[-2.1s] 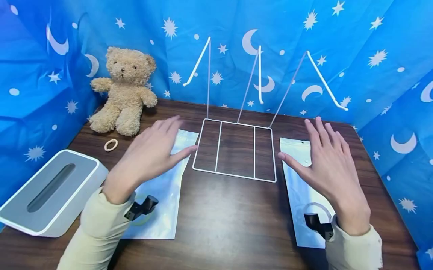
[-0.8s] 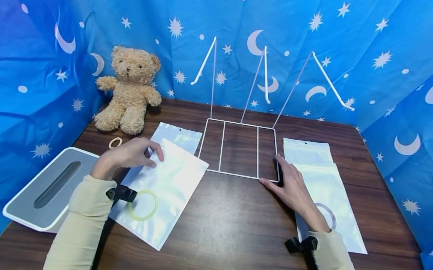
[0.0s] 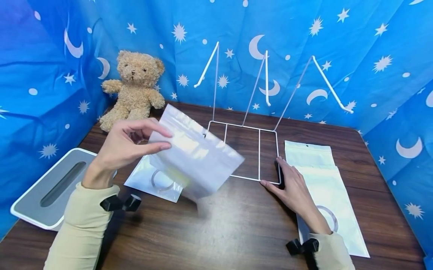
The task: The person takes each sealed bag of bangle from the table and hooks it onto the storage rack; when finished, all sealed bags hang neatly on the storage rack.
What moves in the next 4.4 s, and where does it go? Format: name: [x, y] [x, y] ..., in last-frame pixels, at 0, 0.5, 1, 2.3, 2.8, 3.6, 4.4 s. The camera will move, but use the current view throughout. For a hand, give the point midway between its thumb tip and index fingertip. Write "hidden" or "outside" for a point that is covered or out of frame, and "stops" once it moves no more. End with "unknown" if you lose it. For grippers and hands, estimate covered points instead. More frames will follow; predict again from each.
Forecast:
sealed bag with yellow bangle: [195, 152] [192, 132] [196, 127] [217, 90] [217, 85] [216, 81] [216, 81]
sealed bag with brown bangle: [154, 175] [154, 175] [154, 175] [154, 175] [154, 175] [154, 175] [173, 162]
left hand: [169, 141] [164, 106] [169, 101] [196, 68] [197, 65] [178, 98] [169, 151]

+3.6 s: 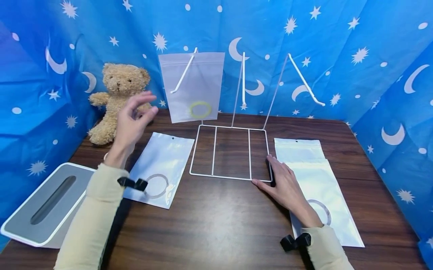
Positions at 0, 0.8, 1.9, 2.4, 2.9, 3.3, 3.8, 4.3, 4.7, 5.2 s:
sealed bag with brown bangle: [160, 168] [159, 167] [185, 145] [233, 145] [235, 141] [235, 130] [239, 99] [237, 95] [235, 87] [236, 90]
left hand: [161, 104] [158, 157] [171, 146] [208, 136] [214, 133] [219, 119] [229, 89] [228, 86] [222, 94] [199, 154]

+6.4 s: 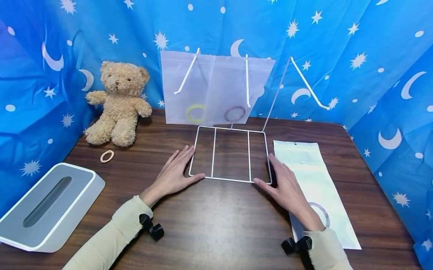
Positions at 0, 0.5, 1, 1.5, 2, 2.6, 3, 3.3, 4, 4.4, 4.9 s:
sealed bag with gray-purple bangle: [320, 202] [320, 202] [312, 199] [312, 196] [325, 153] [324, 148] [317, 146] [316, 148] [277, 117] [275, 102] [283, 97]
right hand: [267, 165] [328, 174] [330, 181] [329, 173] [353, 152] [351, 142] [344, 139] [343, 139] [308, 100] [304, 94] [333, 113]

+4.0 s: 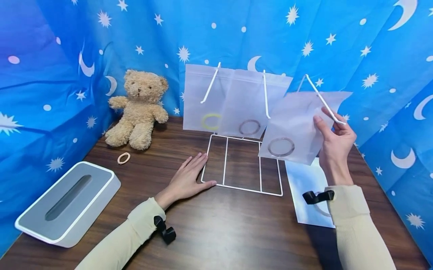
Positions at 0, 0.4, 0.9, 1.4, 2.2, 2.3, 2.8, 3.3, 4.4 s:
sealed bag with gray-purple bangle: [298, 127] [296, 113] [308, 108] stops
sealed bag with mottled pinkish bangle: [308, 187] [308, 187] [308, 187] [308, 187] [321, 190] [322, 190] [329, 172] [274, 152] [263, 138]
right hand: [323, 114] [318, 108] [347, 127] [336, 181] [334, 178] [337, 178] [351, 169] [298, 151] [282, 131]

